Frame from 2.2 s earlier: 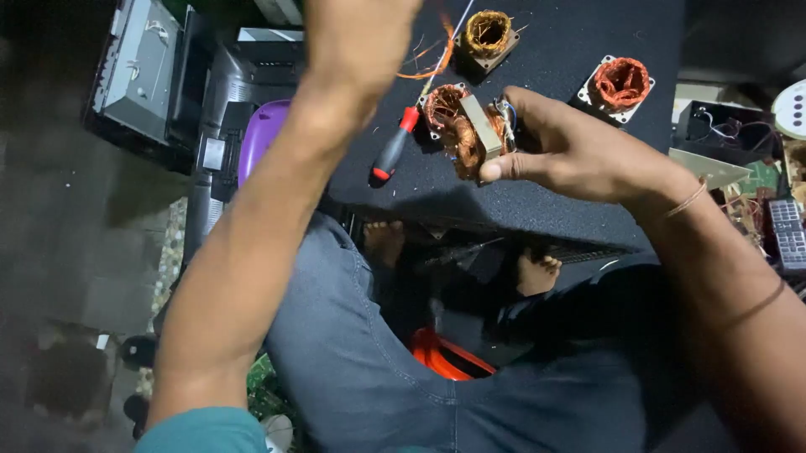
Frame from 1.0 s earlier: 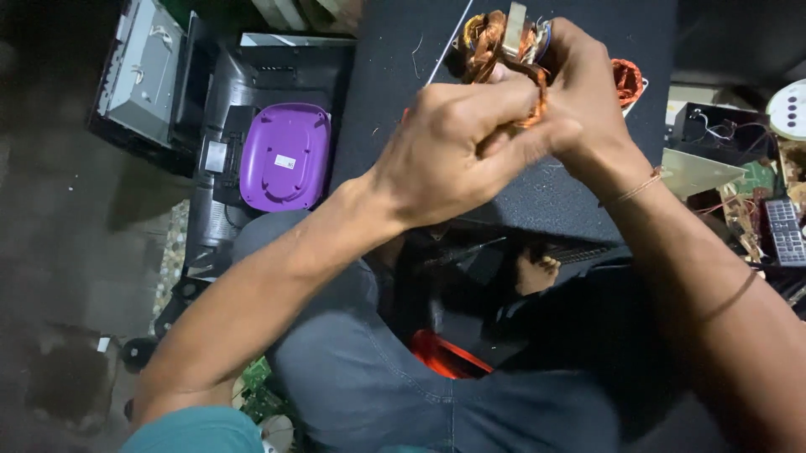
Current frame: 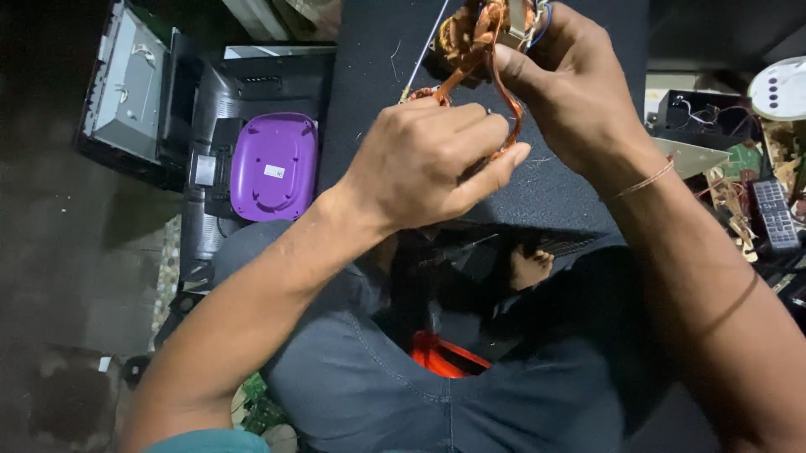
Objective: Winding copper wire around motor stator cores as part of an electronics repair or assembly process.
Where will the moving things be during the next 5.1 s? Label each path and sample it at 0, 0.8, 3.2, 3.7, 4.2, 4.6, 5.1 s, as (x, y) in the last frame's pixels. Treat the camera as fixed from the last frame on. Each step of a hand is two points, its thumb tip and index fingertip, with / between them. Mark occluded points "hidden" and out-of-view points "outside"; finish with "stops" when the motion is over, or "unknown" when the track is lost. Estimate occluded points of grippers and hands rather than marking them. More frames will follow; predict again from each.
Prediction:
steel motor stator with copper windings: (506, 21) (527, 6) hidden hidden (608, 18) (589, 21) (507, 58)
loose coil of copper wire: (489, 101) (521, 85) (509, 94) (481, 80) (466, 63) (454, 52) (422, 63)
left hand: (522, 147)/(475, 157) (511, 94)/(530, 73) (521, 144)/(454, 168) (439, 94)/(422, 122) (434, 70)/(405, 43) (399, 37)/(397, 18) (383, 17)/(374, 9)
right hand: (492, 58)/(488, 30) (515, 27)/(513, 5) unknown

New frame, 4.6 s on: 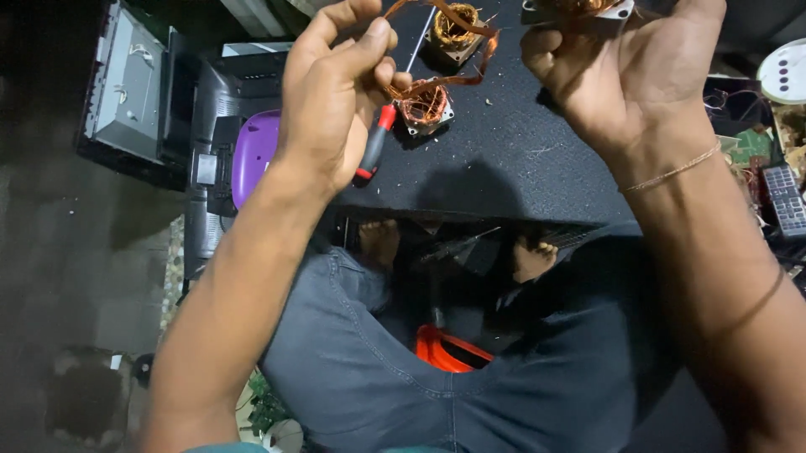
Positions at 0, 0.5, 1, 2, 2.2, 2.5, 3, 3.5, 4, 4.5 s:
steel motor stator with copper windings: (578, 8) (493, 50) (424, 114) (419, 125) (442, 110) (454, 68) (450, 40) (437, 62) (422, 82) (438, 86)
loose coil of copper wire: (441, 45) (409, 58) (384, 71) (370, 79) (405, 90) (452, 62) (442, 77) (388, 79) (362, 90) (374, 94)
left hand: (383, 32)/(380, 12) (367, 12)/(357, 4) (391, 13)/(357, 42) (400, 75)/(397, 76) (433, 92)/(446, 72) (461, 102)/(463, 32) (446, 74)/(422, 44) (364, 21)/(370, 37) (363, 39)/(348, 72) (364, 44)/(374, 36)
right hand: outside (539, 0)/(476, 22) (433, 115)/(429, 118) (422, 162)/(424, 119) (432, 141)/(408, 95) (441, 111)/(448, 89) (446, 90)/(464, 55) (440, 117)/(469, 85) (428, 138)/(459, 102) (444, 125)/(458, 94)

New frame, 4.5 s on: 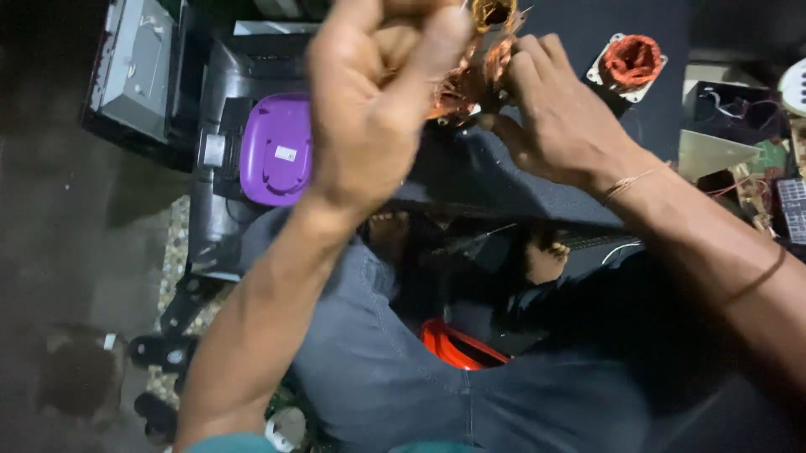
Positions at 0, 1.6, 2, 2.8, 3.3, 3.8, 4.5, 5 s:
steel motor stator with copper windings: (485, 76) hidden hidden hidden (587, 34) (602, 35) (584, 35) (558, 48)
loose coil of copper wire: (453, 78) (609, 78) (612, 84) (457, 54) (433, 30) (462, 46) (503, 69) (441, 65)
left hand: (456, 21)/(460, 14) (579, 161)/(569, 165) (589, 131)/(513, 173) (437, 13)/(430, 65) (421, 10)/(420, 39) (443, 7)/(449, 22) (454, 23)/(431, 46) (409, 13)/(391, 11)

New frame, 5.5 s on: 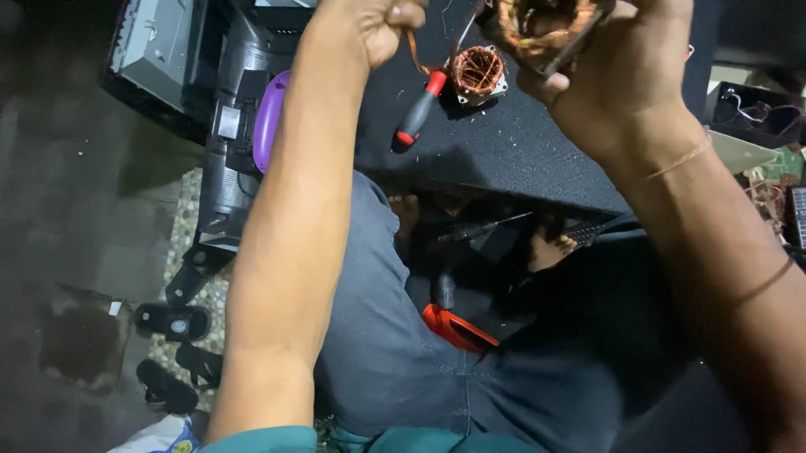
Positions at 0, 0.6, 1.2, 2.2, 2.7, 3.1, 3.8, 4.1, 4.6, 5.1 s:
steel motor stator with copper windings: (547, 25) (573, 30) (587, 21) (478, 95) (464, 90) (510, 59) (568, 10) (572, 7) outside outside
loose coil of copper wire: (460, 52) (465, 62) (398, 4) outside hidden hidden (514, 35) (503, 37) outside (543, 8)
right hand: outside/(566, 2) outside/(585, 4) outside/(596, 3) (504, 56)/(500, 82) (451, 131)/(456, 90) (476, 94)/(493, 53) (528, 26)/outside (535, 20)/outside outside (522, 1)/outside

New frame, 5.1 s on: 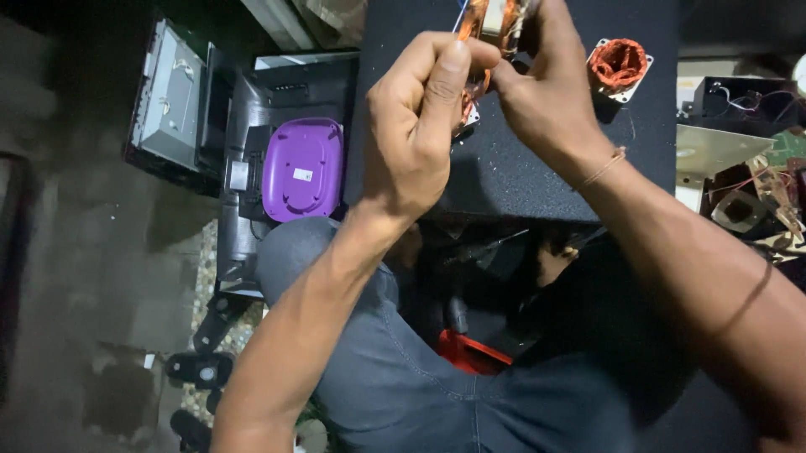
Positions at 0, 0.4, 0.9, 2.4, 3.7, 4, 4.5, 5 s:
steel motor stator with copper windings: (495, 20) outside (507, 21) outside (583, 10) (595, 10) outside (662, 4)
loose coil of copper wire: (474, 69) (469, 143) hidden (499, 69) (476, 42) (470, 41) (415, 31) (405, 38)
left hand: (456, 56)/(493, 66) (465, 88)/(497, 106) (458, 112)/(478, 133) (519, 95)/(496, 134) (469, 28)/(493, 40) (461, 61)/(496, 46) (392, 52)/(419, 47) (367, 41)/(387, 57)
right hand: (477, 50)/(494, 18) (504, 20)/outside (493, 29)/(502, 20) outside/(596, 3) (610, 13)/(596, 13) outside outside (702, 2)/(708, 4)

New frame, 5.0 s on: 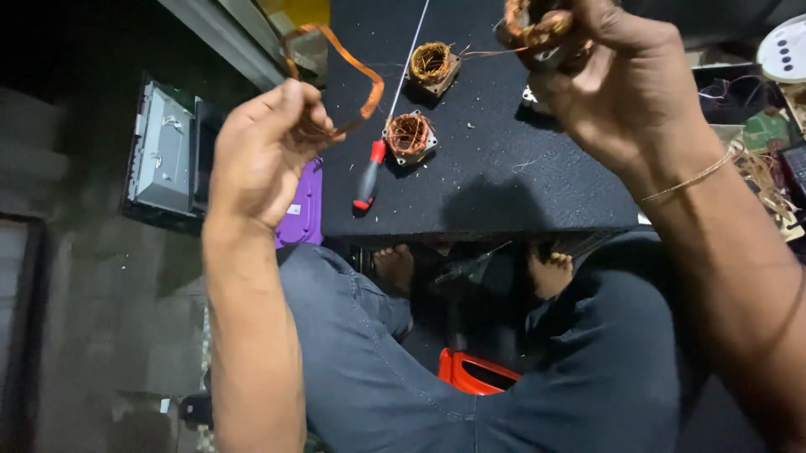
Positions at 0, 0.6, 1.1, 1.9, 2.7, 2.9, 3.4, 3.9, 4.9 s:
steel motor stator with copper windings: (547, 28) (580, 25) (525, 55) (444, 176) (437, 160) (436, 161) (486, 99) (484, 54) (506, 22)
loose coil of copper wire: (335, 81) (315, 154) (257, 110) hidden hidden hidden (520, 172) (445, 170) (439, 185)
left hand: (299, 88)/(321, 100) (294, 120)/(303, 145) (257, 66)/(274, 92) (277, 41)/(291, 65) (338, 15)/(360, 43) (375, 20)/(399, 47) (523, 185)/(498, 168) (445, 200)/(446, 190) (440, 200)/(444, 195)
right hand: (579, 22)/(586, 23) outside (576, 43)/(571, 44) (449, 208)/(441, 179) (438, 197)/(437, 166) (435, 196)/(439, 169) (483, 106)/(488, 92) (459, 84)/(484, 49) (477, 52)/(514, 18)

